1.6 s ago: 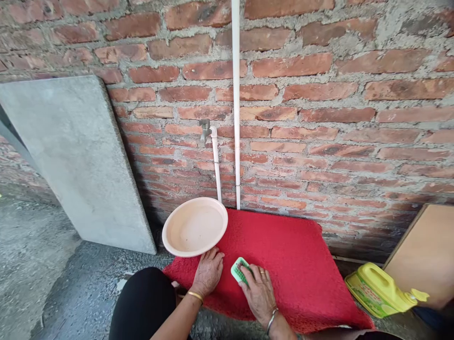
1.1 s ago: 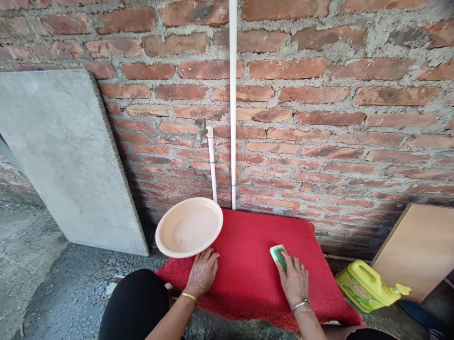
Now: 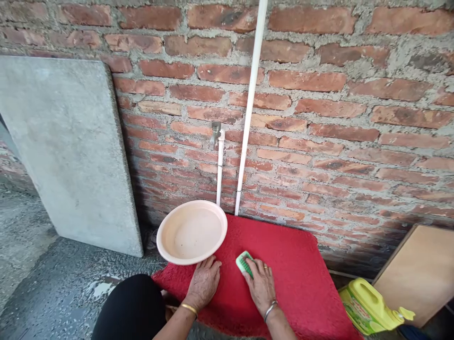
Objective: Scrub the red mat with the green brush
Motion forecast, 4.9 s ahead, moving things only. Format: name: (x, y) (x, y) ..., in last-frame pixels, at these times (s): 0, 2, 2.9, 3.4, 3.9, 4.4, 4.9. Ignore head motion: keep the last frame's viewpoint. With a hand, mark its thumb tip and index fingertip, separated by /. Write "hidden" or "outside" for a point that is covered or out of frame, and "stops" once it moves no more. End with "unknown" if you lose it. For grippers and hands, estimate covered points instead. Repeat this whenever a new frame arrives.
green scrub brush: (246, 264) (251, 255) (294, 247) (243, 237) (270, 236) (273, 230) (281, 241)
left hand: (214, 268)/(221, 264) (247, 268)/(248, 245) (295, 258)/(287, 235) (245, 245)/(239, 230) (271, 246)/(264, 229) (276, 238)/(269, 225) (281, 251)/(275, 233)

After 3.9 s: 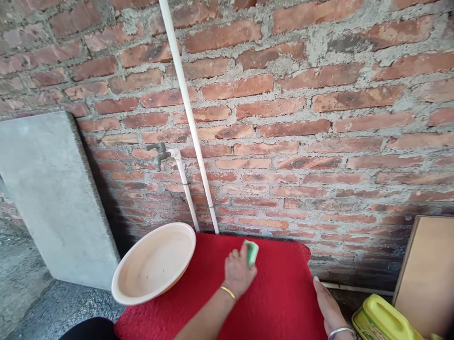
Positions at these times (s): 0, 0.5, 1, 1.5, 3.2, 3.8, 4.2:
green scrub brush: (250, 254) (255, 246) (261, 259) (248, 272) (271, 263) (278, 256) (267, 285)
left hand: (251, 266)/(243, 246) (259, 256)/(251, 240) (260, 271)/(255, 249) (247, 284)/(241, 259) (270, 272)/(263, 258) (280, 267)/(272, 255) (265, 286)/(264, 274)

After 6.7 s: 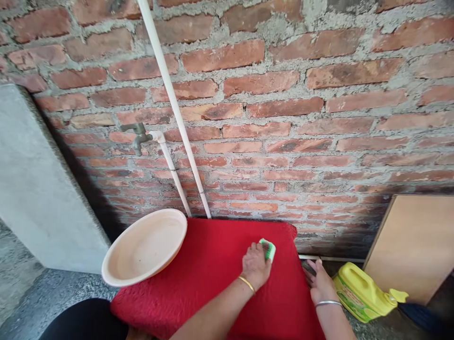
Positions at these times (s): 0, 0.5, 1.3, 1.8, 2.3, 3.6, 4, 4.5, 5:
green scrub brush: (267, 251) (271, 271) (201, 267) (257, 309) (202, 261) (265, 224) (280, 233) (281, 260) (219, 234)
left hand: (268, 259)/(261, 246) (271, 278)/(268, 261) (200, 279)/(196, 267) (258, 327)/(248, 303) (203, 267)/(198, 259) (270, 228)/(262, 222) (284, 234)/(276, 229) (284, 265)/(278, 255) (220, 236)/(215, 232)

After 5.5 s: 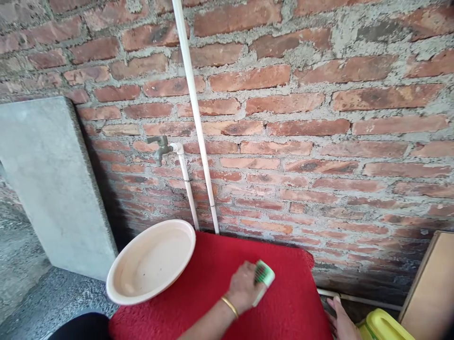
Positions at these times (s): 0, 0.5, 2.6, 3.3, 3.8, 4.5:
green scrub brush: (262, 280) (243, 252) (205, 269) (211, 252) (224, 247) (303, 279)
left hand: (263, 285)/(258, 271) (244, 254)/(238, 249) (206, 270)/(202, 262) (213, 252)/(209, 248) (226, 247)/(221, 244) (301, 278)/(293, 269)
right hand: (331, 292)/(324, 295) (336, 292)/(325, 295) (329, 289)/(326, 293) (309, 290)/(315, 295) (307, 291)/(313, 296) (306, 290)/(310, 297)

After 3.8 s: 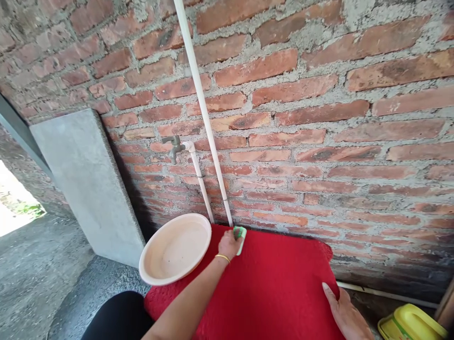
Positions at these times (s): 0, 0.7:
green scrub brush: (239, 239) (320, 270)
left hand: (241, 239)/(236, 236) (319, 269)/(309, 260)

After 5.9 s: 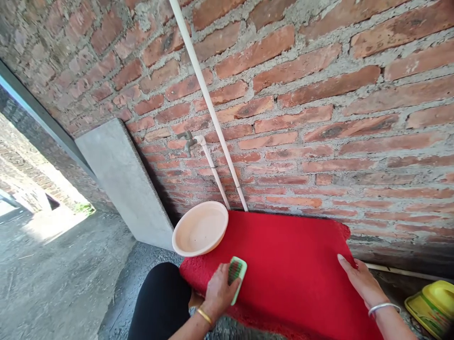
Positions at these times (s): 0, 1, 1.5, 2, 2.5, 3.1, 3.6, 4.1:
green scrub brush: (236, 278) (283, 290) (261, 268) (275, 273) (273, 272) (283, 271) (340, 295) (395, 305)
left hand: (236, 281)/(233, 267) (283, 295)/(279, 275) (261, 267)/(256, 257) (262, 257)/(260, 256) (237, 267)/(239, 252) (241, 268)/(244, 254) (240, 265)/(244, 253) (239, 263)/(243, 253)

